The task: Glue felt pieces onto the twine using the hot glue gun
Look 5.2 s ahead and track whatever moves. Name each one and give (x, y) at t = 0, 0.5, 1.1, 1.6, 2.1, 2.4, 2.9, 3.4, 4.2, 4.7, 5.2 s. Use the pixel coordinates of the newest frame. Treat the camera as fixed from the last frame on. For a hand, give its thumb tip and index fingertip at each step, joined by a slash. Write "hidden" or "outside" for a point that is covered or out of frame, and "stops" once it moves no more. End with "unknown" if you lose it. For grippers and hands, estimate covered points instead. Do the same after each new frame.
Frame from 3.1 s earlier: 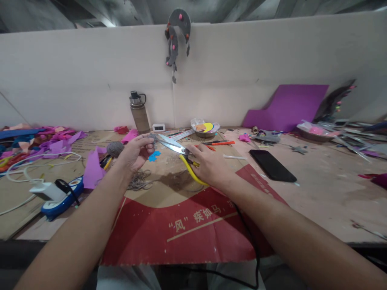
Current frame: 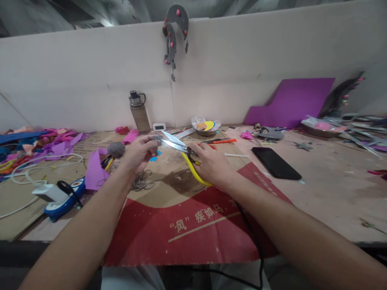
left hand: (160, 144)/(161, 140) (162, 148)/(164, 144) (161, 145)/(161, 145) (160, 141)/(159, 143) (162, 144)/(159, 144) (166, 147)/(160, 148) (166, 147)/(160, 147) (167, 146)/(164, 147) (158, 139)/(156, 140) (158, 140)/(156, 142) (160, 140)/(158, 143)
right hand: (192, 159)/(187, 146) (191, 161)/(187, 148) (191, 160)/(186, 150) (192, 162)/(185, 152) (193, 160)/(187, 146) (191, 159)/(188, 148) (192, 158)/(188, 148) (193, 158)/(186, 145) (194, 159)/(186, 151) stops

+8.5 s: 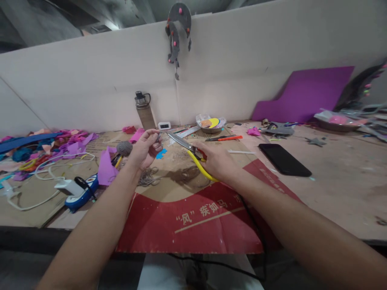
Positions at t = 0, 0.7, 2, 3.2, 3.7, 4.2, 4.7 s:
left hand: (159, 134)/(157, 132) (164, 138)/(160, 140) stops

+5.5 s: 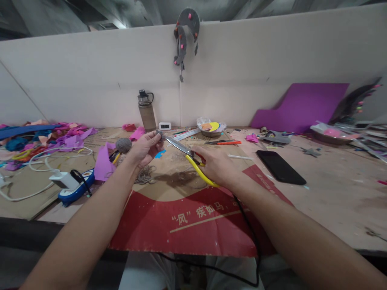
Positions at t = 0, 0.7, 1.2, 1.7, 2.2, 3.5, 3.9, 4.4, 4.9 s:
yellow-handled scissors: (190, 154) (190, 154) (191, 154) (190, 154) (190, 153) (190, 155) (190, 155) (190, 154) (177, 173)
left hand: (162, 134)/(162, 136) (162, 134)/(161, 137) (163, 135)/(161, 138) (164, 135)/(161, 137) (163, 134)/(161, 136) (164, 135)/(162, 137) (164, 135)/(162, 136) (156, 132)/(154, 132) (161, 136)/(157, 138)
right hand: (194, 160)/(190, 154) (195, 161)/(189, 152) (194, 160)/(190, 153) (194, 161)/(189, 154) (194, 161)/(190, 152) (195, 161)/(189, 153) (193, 162)/(189, 154) (194, 161)/(191, 154) (182, 180)/(176, 166)

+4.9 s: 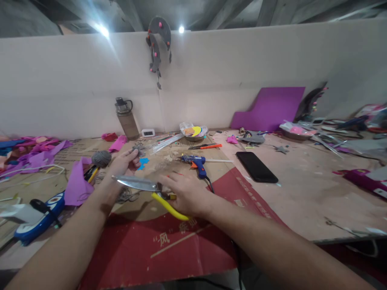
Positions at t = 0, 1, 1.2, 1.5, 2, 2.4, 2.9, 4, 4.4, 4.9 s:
yellow-handled scissors: (157, 189) (160, 187) (161, 184) (162, 184) (178, 160) (177, 169) (176, 172) stops
left hand: (140, 150)/(136, 152) (144, 154)/(139, 156) (146, 155)/(142, 157) (146, 155)/(141, 155) (144, 153)/(141, 155) (137, 151)/(135, 152) (140, 153)/(138, 155) (140, 153)/(139, 153) (141, 153)/(140, 152) (144, 156)/(139, 143)
right hand: (163, 197)/(157, 182) (158, 199)/(157, 192) (158, 198)/(158, 190) (165, 194)/(159, 187) (175, 167)/(168, 162) (178, 176)/(174, 170) (177, 180)/(173, 174) (175, 181)/(172, 176) (176, 180)/(174, 178) (176, 180)/(175, 181)

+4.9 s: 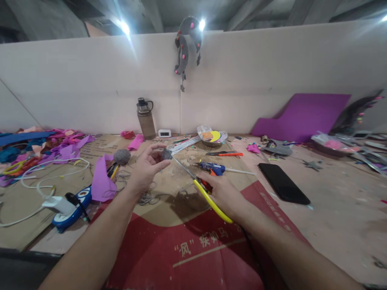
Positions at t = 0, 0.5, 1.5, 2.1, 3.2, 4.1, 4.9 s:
left hand: (171, 162)/(165, 148) (170, 164)/(172, 153) (171, 159)/(169, 162) (170, 161)/(170, 164) (170, 162)/(169, 165) (169, 161)/(168, 162) (167, 158)/(165, 151)
right hand: (199, 188)/(197, 189) (196, 191)/(194, 191) (203, 186)/(197, 177) (204, 187)/(198, 183) (207, 187)/(199, 185) (203, 186)/(198, 184) (202, 188)/(195, 178)

